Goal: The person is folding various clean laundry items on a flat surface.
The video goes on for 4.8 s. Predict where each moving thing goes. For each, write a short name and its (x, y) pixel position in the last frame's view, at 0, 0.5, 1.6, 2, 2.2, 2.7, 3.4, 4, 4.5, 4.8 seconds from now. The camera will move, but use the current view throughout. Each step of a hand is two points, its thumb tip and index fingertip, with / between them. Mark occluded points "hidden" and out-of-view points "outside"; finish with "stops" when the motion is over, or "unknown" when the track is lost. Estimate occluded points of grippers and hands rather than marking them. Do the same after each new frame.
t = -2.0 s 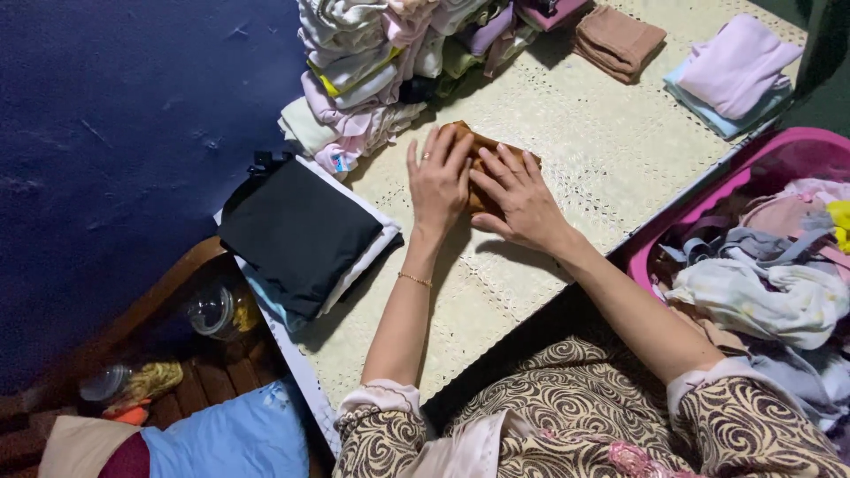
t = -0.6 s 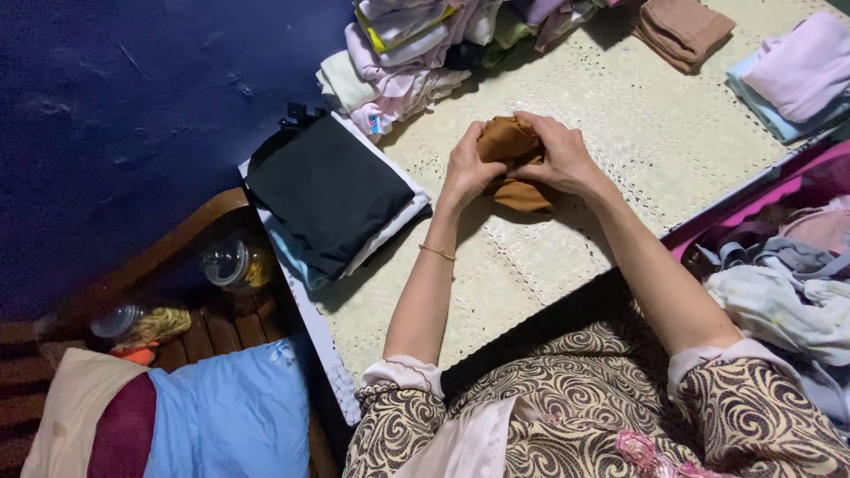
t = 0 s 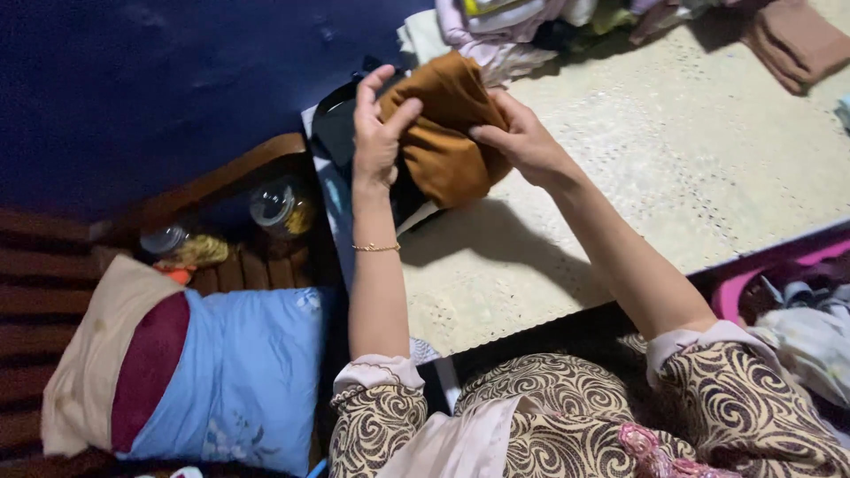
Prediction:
rust-brown garment: (446, 129) (382, 134) (373, 149) stops
white underwear with yellow print: (810, 345) (810, 345) (810, 345) (810, 345) (810, 345) (834, 371) (793, 307) (757, 229) (765, 109) (680, 159)
left hand: (419, 105)/(395, 68) (373, 114)/(367, 91) (627, 169)/(618, 127) (708, 196)/(728, 164) (720, 200)/(736, 164) (714, 194)/(727, 158) (811, 301)/outside (677, 159)/(671, 153) (693, 75)/(663, 55) (571, 137)/(579, 112)
right hand: (473, 132)/(463, 94) (395, 147)/(380, 119) (629, 185)/(648, 150) (699, 222)/(735, 189) (732, 237)/(756, 217) outside (845, 273)/(829, 272) outside (843, 166)/outside (704, 233)/(729, 233)

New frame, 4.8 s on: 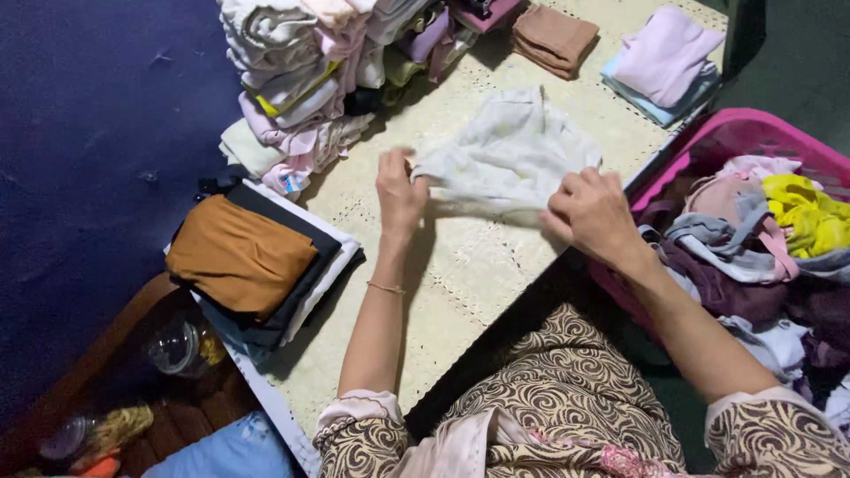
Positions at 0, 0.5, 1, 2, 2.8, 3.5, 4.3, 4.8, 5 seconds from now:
white underwear with yellow print: (507, 159) (504, 187) (495, 207) (491, 202) (465, 192) (496, 195) (478, 205) (463, 190) (440, 194)
left hand: (413, 176)/(408, 154) (425, 216)/(426, 204) (430, 232)/(430, 210) (424, 209)/(421, 205) (430, 194)/(436, 173) (505, 241)/(501, 195) (460, 190)/(465, 176) (437, 179)/(434, 165) (409, 170)/(414, 173)
right hand: (545, 214)/(562, 207) (526, 118)/(544, 95) (511, 224)/(492, 204) (572, 199)/(555, 196) (473, 230)/(473, 201) (515, 192)/(503, 184) (483, 218)/(484, 192) (464, 206)/(474, 144) (455, 210)/(446, 171)

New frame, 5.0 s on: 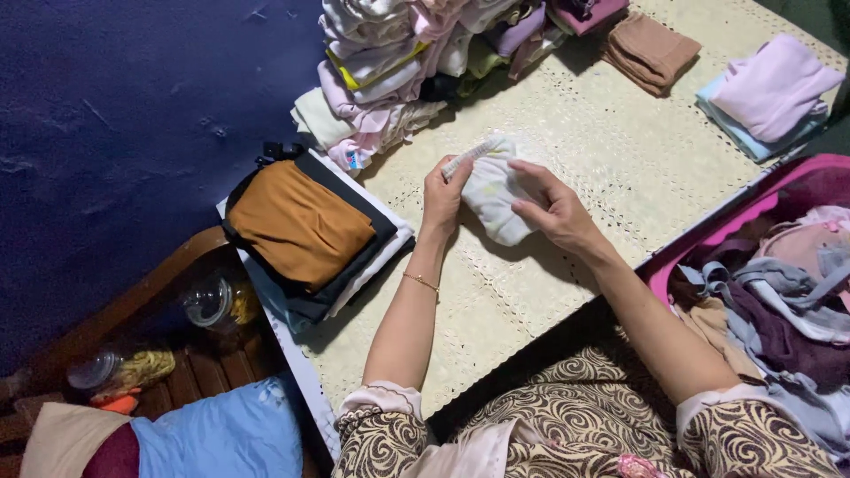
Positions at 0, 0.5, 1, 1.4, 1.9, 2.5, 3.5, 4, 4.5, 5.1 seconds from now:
white underwear with yellow print: (497, 190) (469, 47) outside outside outside stops
gray garment: (794, 289) (794, 289) (794, 289) (794, 289) (794, 289) (794, 289) outside outside outside outside
dark purple garment: (790, 345) (790, 345) (790, 345) (790, 345) (790, 345) (790, 345) outside outside outside outside
mauve-pink garment: hidden hidden hidden hidden hidden hidden (775, 310) (775, 310) (758, 305) outside
left hand: (470, 161)/(473, 164) (442, 155)/(452, 154) (460, 158)/(463, 159) (464, 159)/(466, 162) (466, 163)/(469, 165) (550, 161)/(549, 158) (658, 260)/(692, 197) stops
right hand: (514, 208)/(510, 167) (480, 71)/(474, 35) unknown

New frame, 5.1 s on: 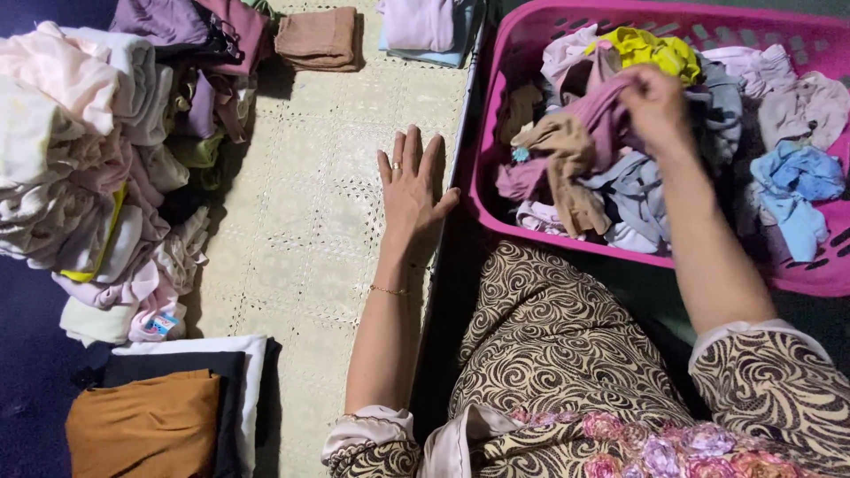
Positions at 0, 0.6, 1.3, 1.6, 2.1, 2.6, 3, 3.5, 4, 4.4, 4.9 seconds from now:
pale pink underwear: (752, 68) (752, 68) (752, 68) (752, 68) (736, 58) (710, 62) (668, 71) (655, 102) (683, 147) (673, 128) (522, 123)
yellow garment: (648, 52) (648, 52) (617, 73) (567, 100) stops
mauve-pink garment: (591, 122) (627, 105) (516, 162) stops
left hand: (458, 194)/(434, 134) (457, 195)/(434, 133) (456, 196)/(434, 136) (456, 196)/(434, 136) (452, 195)/(430, 134) (453, 195)/(433, 134) (454, 196)/(435, 135) (542, 175)/(535, 117) (637, 177)/(645, 129) (604, 142)/(587, 127) (454, 128)/(433, 106)
right hand: (616, 91)/(612, 81) (685, 50)/(690, 42) (602, 137)/(620, 80) (550, 173)/(535, 154) (728, 74)/(789, 48) (686, 84)/(696, 69) (586, 115)/(593, 94) (604, 132)/(612, 107) (667, 152)/(657, 129) (661, 116)/(675, 93) (606, 45)/(624, 13)

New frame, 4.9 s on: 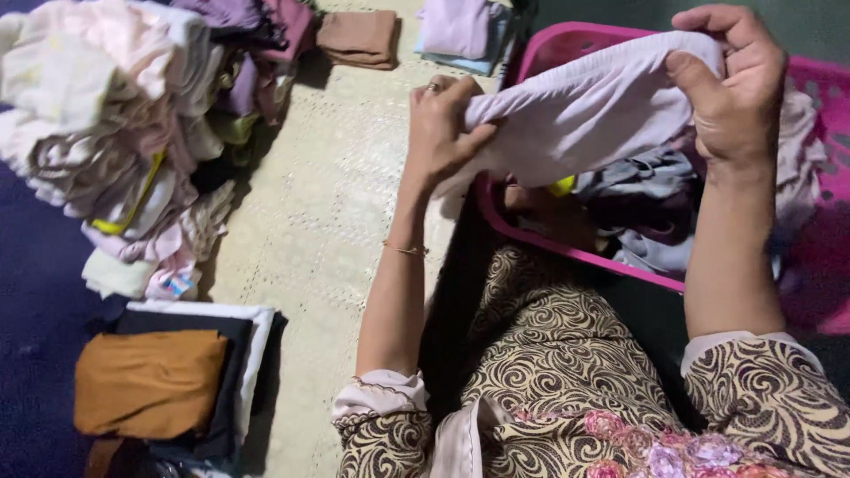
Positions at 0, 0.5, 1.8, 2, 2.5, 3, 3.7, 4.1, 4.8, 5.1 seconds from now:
pale pink underwear: (584, 117) (368, 103) (351, 197) (345, 200) (330, 226) (331, 222) (306, 227) (311, 217) (323, 211) (339, 217)
left hand: (493, 125)/(476, 100) (266, 83)/(263, 76) (282, 253)/(280, 241) (278, 245)/(254, 236) (259, 241)/(257, 250) (267, 246)/(250, 239) (287, 243)/(268, 222) (314, 223)/(293, 195) (349, 224)/(341, 213) (355, 235)/(352, 219)
right hand: (660, 57)/(682, 27) (500, 88)/(509, 80) (412, 159)/(412, 143) (359, 120)/(364, 91) (352, 203)/(353, 200) (465, 241)/(428, 225) (344, 208)/(336, 198) (357, 224)/(359, 215) (395, 241)/(343, 222) (390, 216)/(371, 209)

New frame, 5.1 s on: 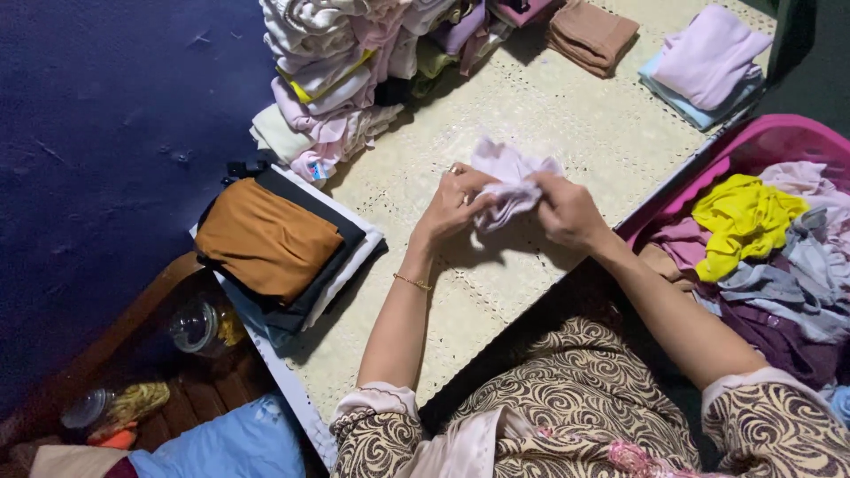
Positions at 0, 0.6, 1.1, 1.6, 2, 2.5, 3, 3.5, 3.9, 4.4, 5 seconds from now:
pale pink underwear: (510, 182) (515, 180) (516, 184) (520, 191) (520, 156) (496, 167) (502, 179) (500, 192) (510, 121) outside outside
left hand: (497, 206)/(496, 191) (509, 169)/(487, 148) (516, 183)/(503, 173) (513, 183)/(508, 163) (493, 163)/(498, 160) (490, 166)/(494, 160) (501, 175)/(480, 131) (480, 161)/(480, 154) (466, 159)/(461, 144) (481, 181)/(464, 158) (486, 176)/(470, 156)
right hand: (535, 205)/(522, 190) (530, 190)/(527, 165) (524, 184)/(521, 161) (520, 193)/(528, 169) (529, 160)/(536, 146) (497, 175)/(517, 147) (512, 189)/(512, 159) (515, 194)/(511, 181) (537, 134)/(529, 126) outside outside

